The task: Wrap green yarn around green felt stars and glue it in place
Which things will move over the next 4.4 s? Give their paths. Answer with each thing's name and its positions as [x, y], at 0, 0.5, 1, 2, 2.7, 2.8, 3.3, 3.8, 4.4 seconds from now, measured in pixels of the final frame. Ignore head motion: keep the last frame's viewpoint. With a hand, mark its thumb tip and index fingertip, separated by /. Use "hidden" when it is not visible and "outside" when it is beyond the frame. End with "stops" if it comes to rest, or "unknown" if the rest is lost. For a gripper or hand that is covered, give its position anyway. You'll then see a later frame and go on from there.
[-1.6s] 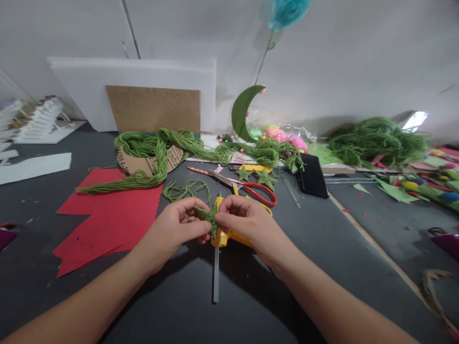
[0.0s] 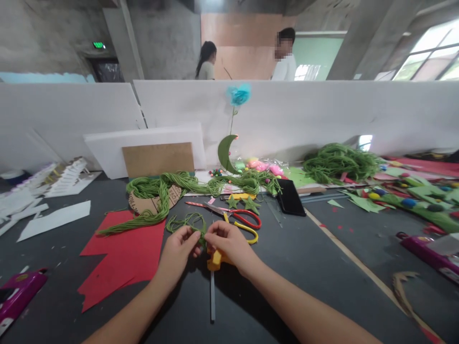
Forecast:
left hand: [203, 232]/[198, 241] [204, 232]/[203, 240] [206, 240]/[205, 241] [204, 239]/[202, 242] [200, 233]/[200, 237] [200, 233]/[199, 236] [199, 233]/[195, 238] [197, 232]/[193, 236] [197, 231]/[197, 232]
right hand: [205, 235]/[210, 236] [208, 238]/[211, 239] [207, 241]/[210, 242] [205, 244]/[210, 245] [212, 229]/[208, 233] [213, 234]/[203, 231] [211, 238]/[200, 232] stops

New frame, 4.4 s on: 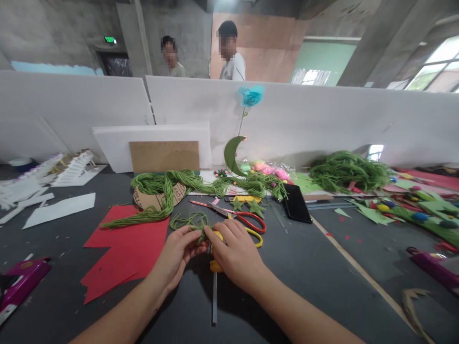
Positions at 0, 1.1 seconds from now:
right hand: [213, 241]/[204, 230] [218, 228]/[211, 225]

